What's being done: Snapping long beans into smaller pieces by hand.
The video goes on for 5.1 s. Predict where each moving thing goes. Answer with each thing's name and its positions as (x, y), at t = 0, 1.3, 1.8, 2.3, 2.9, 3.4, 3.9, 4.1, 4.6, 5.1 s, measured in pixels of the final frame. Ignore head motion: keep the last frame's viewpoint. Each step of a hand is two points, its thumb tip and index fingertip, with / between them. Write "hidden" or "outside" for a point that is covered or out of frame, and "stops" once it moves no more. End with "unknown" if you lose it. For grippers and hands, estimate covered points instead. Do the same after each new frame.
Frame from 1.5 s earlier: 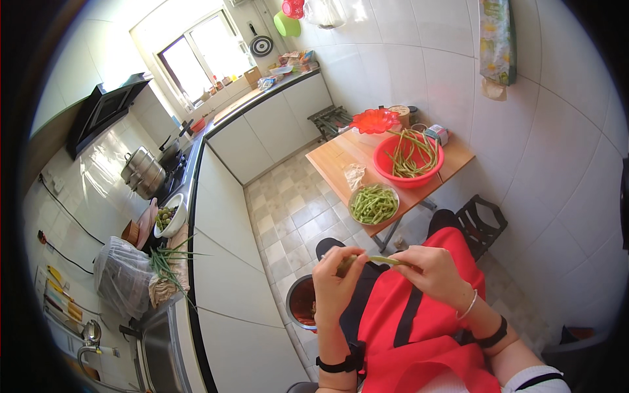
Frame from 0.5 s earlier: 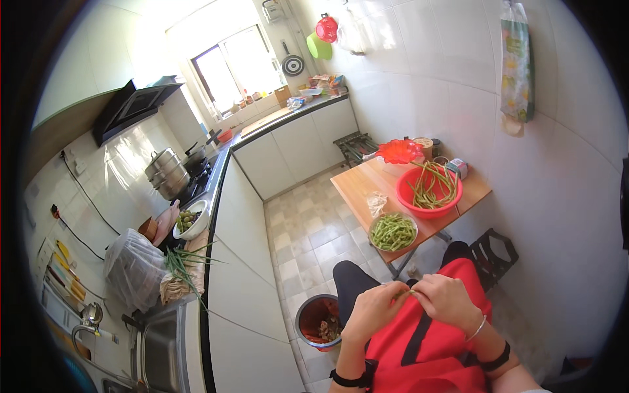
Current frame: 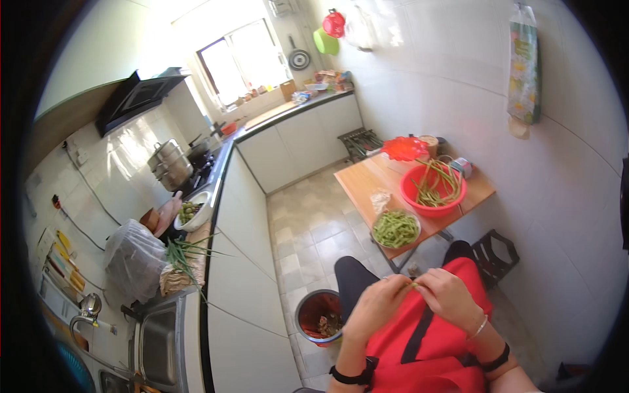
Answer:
long green bean: (413, 285) (409, 272) (415, 279) (403, 278) (402, 281) (418, 269) (404, 268) (403, 274) (404, 279) (406, 272)
handful of snapped bean pieces: hidden (387, 277) (384, 277) (378, 276) (387, 284) (376, 282) (364, 270) (356, 267) (387, 283) (389, 274)
left hand: (407, 287)/(405, 282) (398, 269)/(402, 273) (400, 272)/(399, 272) (392, 268)/(393, 268) (398, 279)/(397, 277) (382, 260)/(388, 262) (382, 260)/(382, 262) (373, 259)/(371, 260) (400, 281)/(398, 278) (398, 271)/(403, 274)
right hand: (417, 288)/(418, 285) (412, 276)/(413, 269) (406, 282)/(411, 262) (410, 280)/(414, 275) (410, 283)/(411, 278) (415, 272)/(415, 265) (409, 277)/(415, 267) (412, 277)/(418, 275) (411, 282)/(414, 278) (410, 277)/(410, 273)

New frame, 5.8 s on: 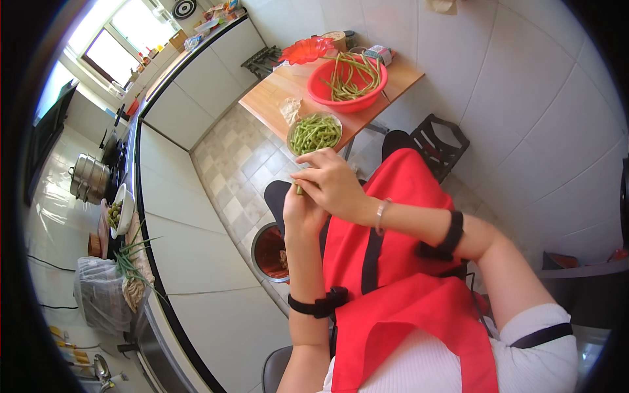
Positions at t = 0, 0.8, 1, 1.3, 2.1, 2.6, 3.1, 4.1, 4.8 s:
long green bean: hidden hidden hidden (378, 68) (331, 12) (343, 74) (384, 118) (366, 185) (368, 173)
left hand: (294, 172)/(309, 162) (293, 117)/(291, 119) (319, 125)/(313, 123) (306, 125)/(296, 119) (273, 171)/(267, 164) (279, 178)/(254, 158) (322, 189)/(306, 161) (324, 201)/(322, 187) (333, 190)/(330, 172)
right hand: (302, 182)/(297, 176) (370, 98)/(370, 96) (383, 82)/(384, 79) (372, 87)/(378, 81) (331, 16)/(332, 17) (353, 77)/(349, 71) (392, 133)/(391, 120) (365, 188)/(366, 179) (366, 177)/(365, 168)

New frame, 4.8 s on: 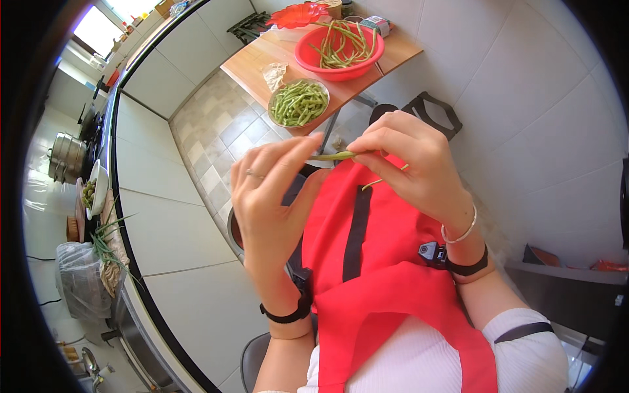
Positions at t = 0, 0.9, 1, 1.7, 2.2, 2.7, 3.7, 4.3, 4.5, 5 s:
long green bean: (362, 153) (350, 162) (351, 161) (359, 160) (358, 160) (395, 166) (381, 169) (374, 186) (376, 169) (364, 156)
left hand: (318, 170)/(317, 149) (330, 165)/(326, 156) (330, 164)/(329, 157) (266, 151)/(278, 140) (318, 160)/(317, 156) (212, 205)/(214, 209) (221, 222)/(216, 225) (221, 168)/(222, 163) (252, 139)/(265, 129) (311, 155)/(313, 149)
right hand: (360, 158)/(360, 146) (344, 165)/(348, 155) (343, 162)/(347, 153) (337, 162)/(339, 151) (336, 164)/(336, 153) (420, 108)/(415, 98) (399, 116)/(394, 103) (355, 143)/(337, 129) (347, 151)/(336, 135) (347, 157)/(348, 146)

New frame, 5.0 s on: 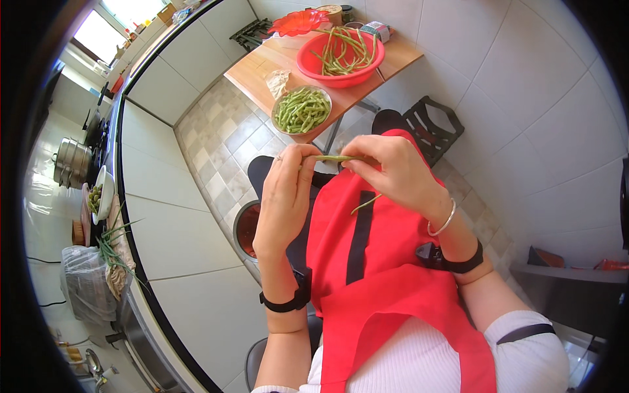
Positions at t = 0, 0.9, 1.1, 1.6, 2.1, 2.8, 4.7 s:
long green bean: (366, 162) (358, 168) (353, 163) (352, 162) (350, 160) (348, 165) (342, 168)
handful of snapped bean pieces: hidden hidden (306, 168) (304, 161) (289, 161) hidden (283, 156)
left hand: (314, 162)/(317, 156) (330, 162)/(327, 164) (322, 153)/(333, 160) (323, 150)/(322, 149) (315, 153)/(312, 150) (321, 164)/(323, 160) (296, 153)/(307, 157)
right hand: (350, 164)/(350, 153) (341, 168)/(342, 158) (339, 161)/(339, 149) (334, 166)/(336, 152) (339, 164)/(331, 149) (348, 165)/(345, 159) (348, 168)/(346, 161)

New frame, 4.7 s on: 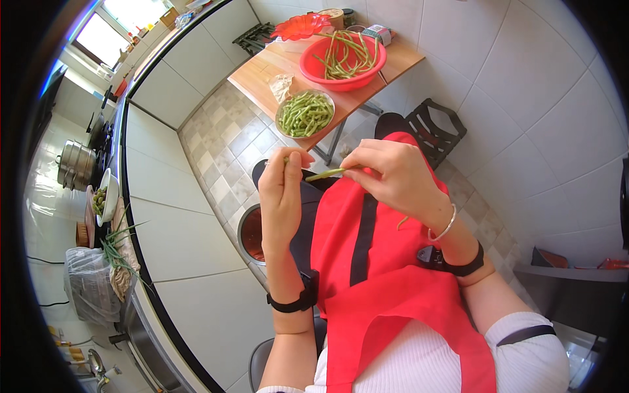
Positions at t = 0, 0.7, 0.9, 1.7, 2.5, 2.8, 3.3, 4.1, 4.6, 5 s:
handful of snapped bean pieces: (288, 159) (317, 177) (302, 159) (284, 160) (312, 177) (290, 158) (283, 168) (321, 181) (293, 164) (308, 175)
left hand: (301, 156)/(311, 160) (331, 172)/(331, 173) (310, 154)/(322, 164) (295, 153)/(308, 161) (326, 169)/(327, 172) (298, 152)/(311, 162) (302, 152)/(305, 158) (334, 177)/(330, 176) (311, 156)/(322, 163) (334, 164)/(330, 168)
right hand: (351, 170)/(350, 164) (344, 171)/(346, 166) (345, 164)/(345, 157) (343, 169)/(349, 159) (342, 171)/(341, 166) (342, 164)/(338, 155) (339, 173)/(342, 160) (345, 177)/(349, 174) (340, 166)/(339, 160) (334, 177)/(332, 155)

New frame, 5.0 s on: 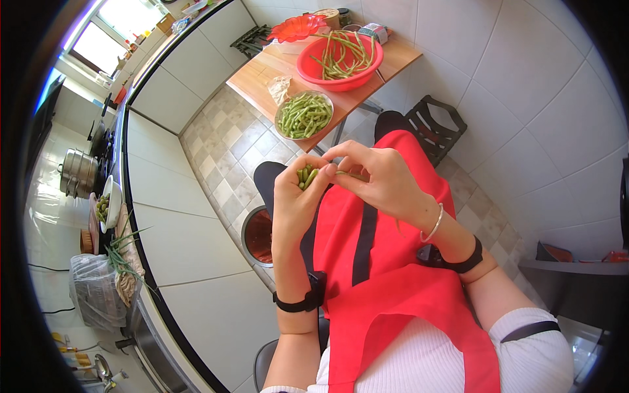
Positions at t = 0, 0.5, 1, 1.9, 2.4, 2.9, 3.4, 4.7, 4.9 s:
long green bean: (352, 175) (340, 171) (340, 177) (333, 164) (344, 172) (332, 171) (336, 174) (327, 127) (327, 128)
handful of snapped bean pieces: (307, 177) (292, 175) (311, 182) (301, 165) (306, 177) (281, 173) (313, 182) (314, 145) (313, 141)
left hand: (332, 165)/(328, 169) (312, 162)/(316, 167) (329, 177)/(326, 178) (310, 156)/(320, 161) (328, 166)/(328, 171) (292, 158)/(299, 160) (330, 176)/(327, 175) (329, 136)/(334, 139) (325, 132)/(331, 136)
right hand: (332, 178)/(329, 156) (340, 175)/(346, 168) (340, 180)/(345, 173) (338, 166)/(338, 159) (334, 175)/(337, 158) (343, 171)/(348, 167) (341, 176)/(345, 171) (329, 115)/(323, 114) (328, 119)/(325, 122)

